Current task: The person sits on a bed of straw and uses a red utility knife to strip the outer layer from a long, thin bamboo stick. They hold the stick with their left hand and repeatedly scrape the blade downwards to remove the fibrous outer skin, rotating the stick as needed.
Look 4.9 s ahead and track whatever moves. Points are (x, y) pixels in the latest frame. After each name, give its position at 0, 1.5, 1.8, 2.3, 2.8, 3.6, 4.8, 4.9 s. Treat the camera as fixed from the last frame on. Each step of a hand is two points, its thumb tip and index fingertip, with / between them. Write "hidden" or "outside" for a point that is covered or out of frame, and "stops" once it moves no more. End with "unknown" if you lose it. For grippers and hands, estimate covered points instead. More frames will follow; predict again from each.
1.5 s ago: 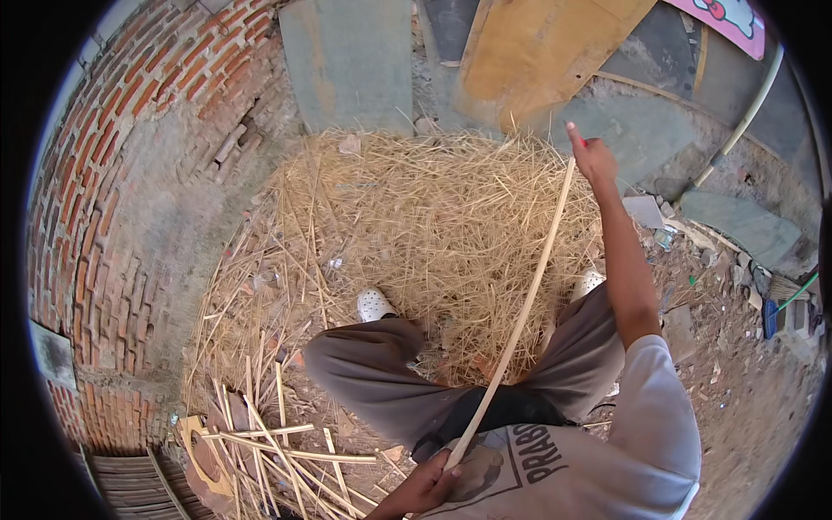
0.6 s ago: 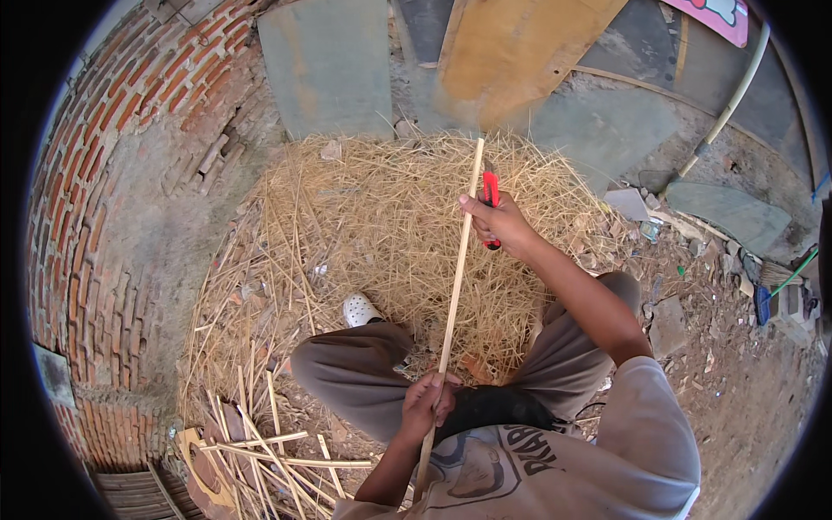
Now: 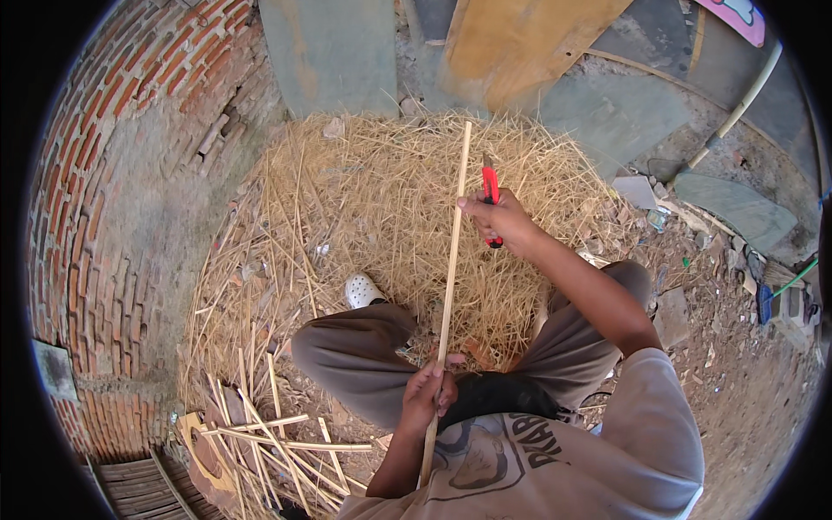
long thin bamboo stick: (450, 294) (439, 300) (426, 287) (444, 269) (430, 270) (447, 282) (445, 266) (448, 264)
red utility knife: (490, 200) hidden (450, 258) (462, 233) (455, 245) (474, 221) (459, 282) (461, 292)
left hand: (436, 365)/(459, 357) (435, 406)/(442, 387) (428, 357)/(434, 335) (428, 375)/(439, 355) (429, 367)/(429, 344) (439, 391)/(437, 368) (437, 341)/(449, 323) (438, 339)/(449, 321)
right hand: (460, 202)/(474, 213) (526, 116)/(542, 157) (432, 271)/(463, 261) (439, 237)/(459, 252) (433, 275)/(478, 257) (452, 235)/(496, 232) (444, 312)/(481, 283) (445, 318)/(483, 286)

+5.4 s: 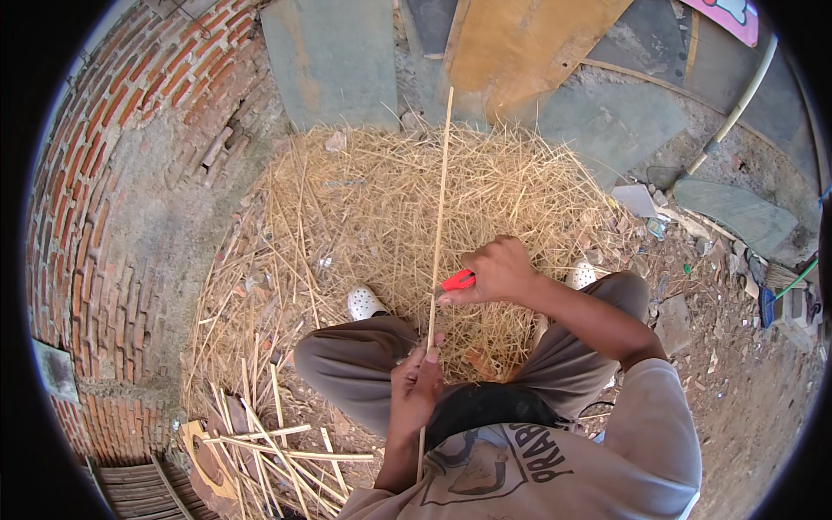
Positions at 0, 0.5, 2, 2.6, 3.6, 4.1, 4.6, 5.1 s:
long thin bamboo stick: (435, 278) (440, 295) (451, 275) (478, 314) (441, 273) (454, 280) (470, 308) (431, 284)
red utility knife: (459, 281) (463, 278) (476, 217) (519, 163) (468, 226) (480, 213) (469, 238) (456, 265)
left hand: (432, 354)/(440, 335) (434, 381)/(441, 362) (437, 382)/(448, 365) (448, 438)/(459, 421) (431, 348)/(448, 335) (441, 380)/(452, 362) (433, 424)/(453, 413) (422, 373)/(438, 356)
right hand: (445, 307)/(485, 279) (444, 299)/(485, 282) (455, 231)/(497, 228) (500, 160)/(533, 179) (445, 252)/(486, 240) (458, 223)/(497, 223) (522, 141)/(543, 179) (436, 293)/(476, 271)

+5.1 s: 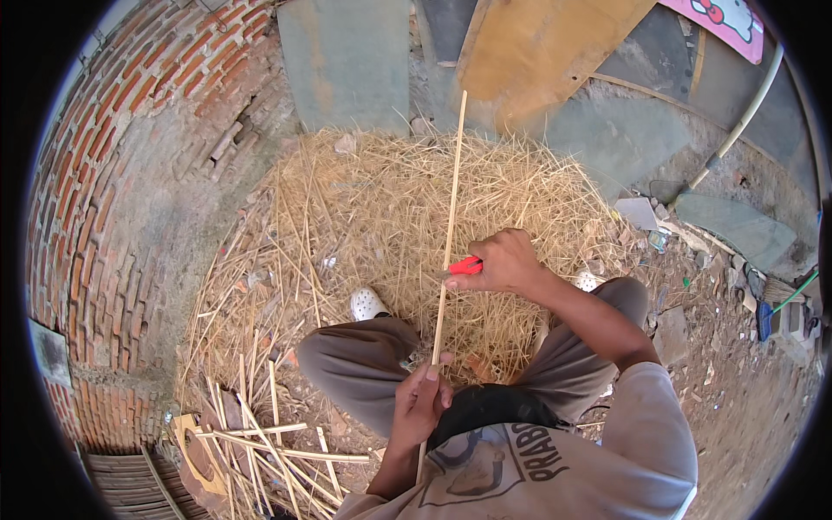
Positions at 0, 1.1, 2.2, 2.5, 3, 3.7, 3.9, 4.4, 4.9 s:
long thin bamboo stick: (443, 283) (474, 279) (432, 287) (428, 274) (436, 273) (439, 289) (436, 294) (448, 303) (507, 322)
red utility knife: (467, 266) (506, 192) (488, 231) (450, 304) (458, 280) (469, 253) (465, 252) (479, 225) hidden
left hand: (431, 370)/(446, 355) (447, 406)/(465, 394) (414, 380)/(440, 375) (414, 343)/(439, 339) (425, 342)/(445, 343) (427, 376)/(447, 377) (426, 383)/(445, 386) (432, 407)/(451, 408) (443, 452)/(458, 455)
right hand: (446, 292)/(486, 273) (486, 195)/(519, 201) (468, 237)/(503, 244) (437, 324)/(473, 300) (445, 309)/(483, 276) (451, 275)/(491, 254) (449, 272)/(488, 253) (461, 241)/(497, 231) (549, 147)/(566, 175)

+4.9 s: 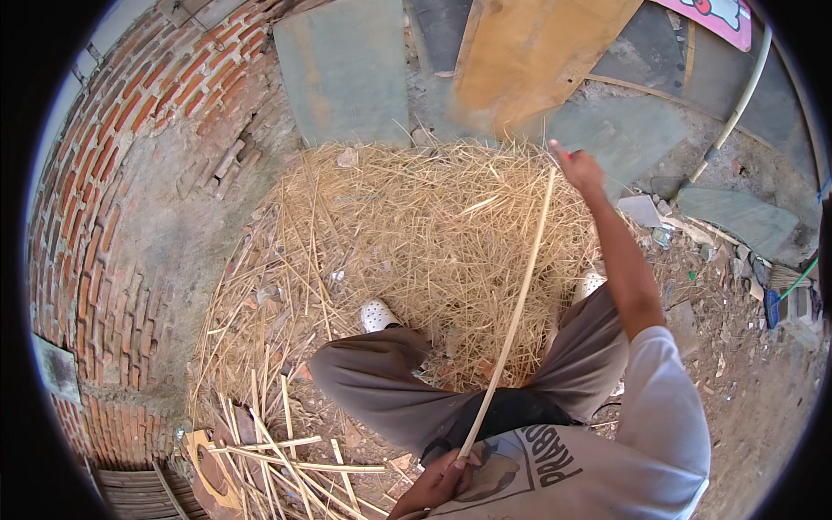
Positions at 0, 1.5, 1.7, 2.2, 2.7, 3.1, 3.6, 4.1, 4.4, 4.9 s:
long thin bamboo stick: (515, 325) (456, 272) (454, 272) (492, 280) (490, 309) (441, 277) (450, 288) (443, 288) (449, 296) (466, 305)
red utility knife: hidden (475, 267) (476, 260) (528, 163) (499, 232) (466, 300) (469, 290) (462, 318) (472, 261) (490, 236)
left hand: (458, 456)/(474, 459) (456, 335)/(466, 349) (457, 335)/(467, 350) (480, 367)/(487, 382) (457, 440)/(465, 450) (428, 346)/(444, 364) (440, 352)/(450, 374) (434, 353)/(446, 375) (441, 357)/(451, 380) (450, 375)/(460, 397)
right hand: (547, 151)/(565, 177) (462, 290)/(497, 260) (464, 274)/(502, 248) (508, 168)/(539, 171) (587, 128)/(598, 162) (454, 323)/(486, 292) (455, 308)/(490, 287) (452, 334)/(484, 308) (460, 274)/(495, 261) (467, 257)/(503, 259)

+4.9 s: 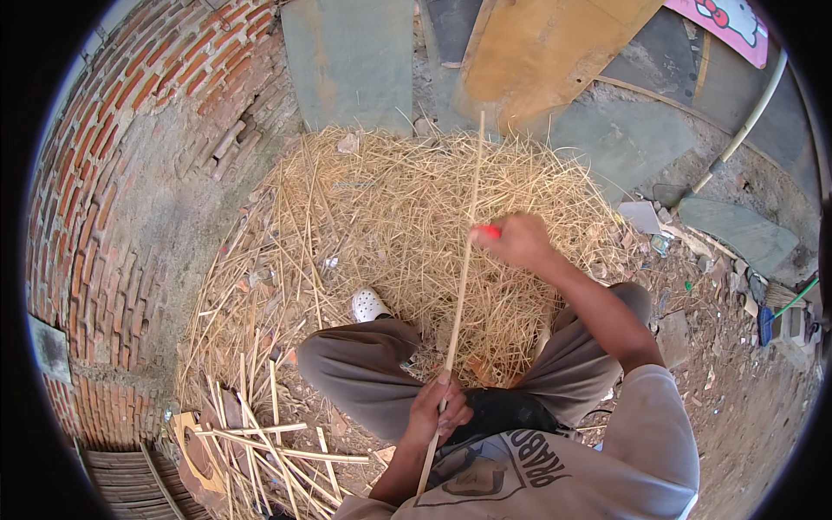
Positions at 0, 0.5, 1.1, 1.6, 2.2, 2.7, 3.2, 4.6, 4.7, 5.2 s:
long thin bamboo stick: (460, 302) (436, 292) (447, 294) (477, 295) (460, 300) (439, 280) (448, 284) (528, 329) (462, 304) (434, 290)
red utility knife: (489, 231) (453, 320) (476, 249) (514, 179) (488, 237) (460, 295) (467, 287) hidden hidden (455, 296)
left hand: (440, 372)/(448, 395) (422, 358)/(434, 379) (433, 373)/(442, 397) (449, 391)/(457, 414) (440, 389)/(448, 409) (430, 357)/(437, 381) (439, 368)/(441, 393) (470, 441)/(468, 452) (445, 409)/(446, 426) (433, 361)/(433, 382)
right hand: (464, 252)/(500, 256) (442, 343)/(476, 313) (460, 270)/(494, 251) (492, 187)/(524, 189) (536, 162)/(559, 187) (445, 321)/(482, 289) (449, 306)/(486, 281) (603, 133)/(606, 164) (569, 136)/(582, 171) (443, 319)/(479, 284)

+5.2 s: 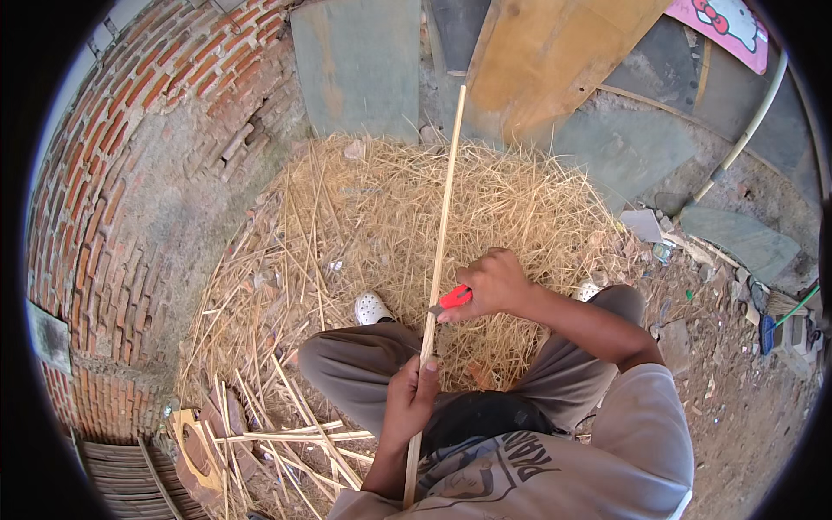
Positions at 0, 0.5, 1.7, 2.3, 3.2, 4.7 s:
long thin bamboo stick: (435, 291) (437, 294) (500, 317) (434, 287) (434, 299) (501, 314)
red utility knife: (456, 298) (458, 297) (562, 152) (462, 301) (453, 306) (551, 171)
left hand: (433, 360)/(432, 381) (431, 364)/(435, 386) (463, 441)/(460, 448) (434, 347)/(438, 364) (435, 357)/(432, 371) (466, 433)/(459, 437)
right hand: (444, 320)/(480, 287) (443, 313)/(480, 287) (550, 143)/(569, 166) (449, 326)/(486, 298) (441, 326)/(478, 298) (534, 168)/(557, 180)

